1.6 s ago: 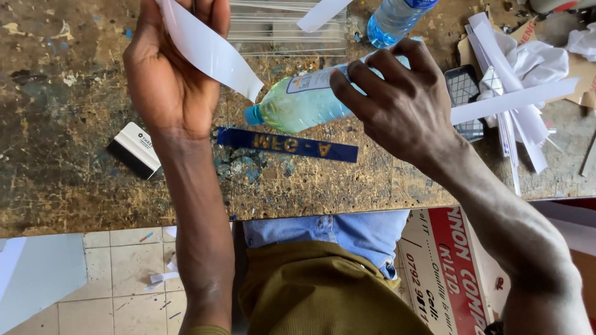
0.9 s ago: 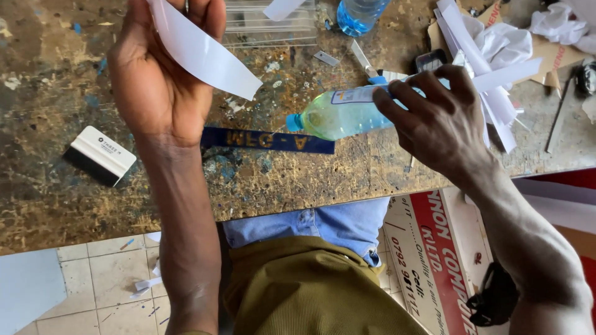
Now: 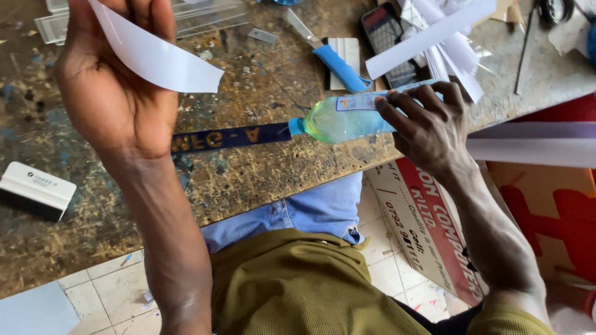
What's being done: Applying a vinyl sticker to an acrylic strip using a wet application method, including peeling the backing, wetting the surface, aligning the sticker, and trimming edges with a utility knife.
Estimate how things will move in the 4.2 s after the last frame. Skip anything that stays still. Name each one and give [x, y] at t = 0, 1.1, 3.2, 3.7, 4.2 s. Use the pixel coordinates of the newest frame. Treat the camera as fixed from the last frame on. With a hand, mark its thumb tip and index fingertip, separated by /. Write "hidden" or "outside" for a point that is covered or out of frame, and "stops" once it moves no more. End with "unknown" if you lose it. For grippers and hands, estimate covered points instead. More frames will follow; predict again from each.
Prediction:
white vinyl sticker strip: [151, 58] [180, 59] hidden hidden hidden
plastic bottle of green soapy liquid with blue cap: [365, 114] [386, 119] [232, 97] [283, 22] [275, 28]
left hand: [75, 8]/outside [112, 10]/outside unknown
right hand: [398, 110]/[380, 101] [424, 114]/[405, 105] [273, 89]/[264, 74] [264, 66]/[300, 15] [166, 200]/[146, 156]

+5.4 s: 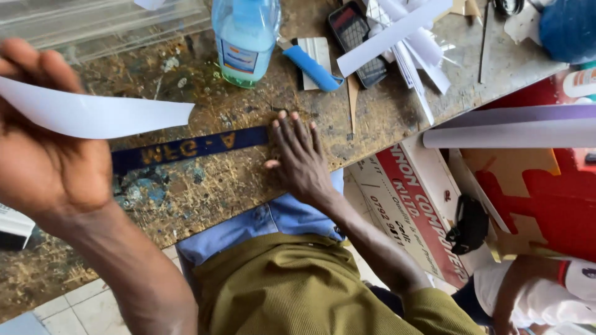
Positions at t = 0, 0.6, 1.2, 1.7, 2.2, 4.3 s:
white vinyl sticker strip: [88, 116] [27, 122] outside [37, 118] [19, 119] outside
plastic bottle of green soapy liquid with blue cap: [246, 39] [246, 39] [246, 39] [246, 39] [246, 39] outside
right hand: [264, 166]/[273, 124] [157, 205]/[147, 157] [135, 215]/[156, 212] [190, 158]/[177, 148] [221, 112]/[210, 107] outside

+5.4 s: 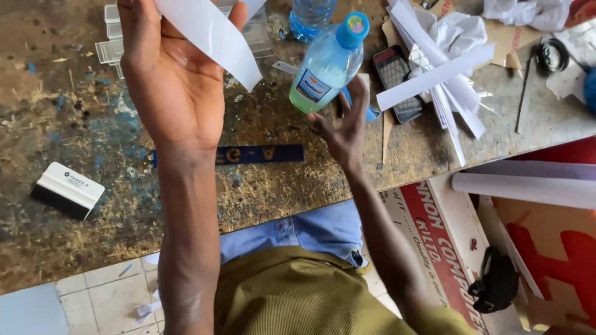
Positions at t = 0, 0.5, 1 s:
white vinyl sticker strip: [212, 33] [204, 41] [153, 77]
left hand: [146, 4]/outside [119, 21]/outside [32, 79]/[37, 41]
right hand: [312, 117]/[349, 79] [260, 116]/[282, 108] [290, 119]/[295, 119]

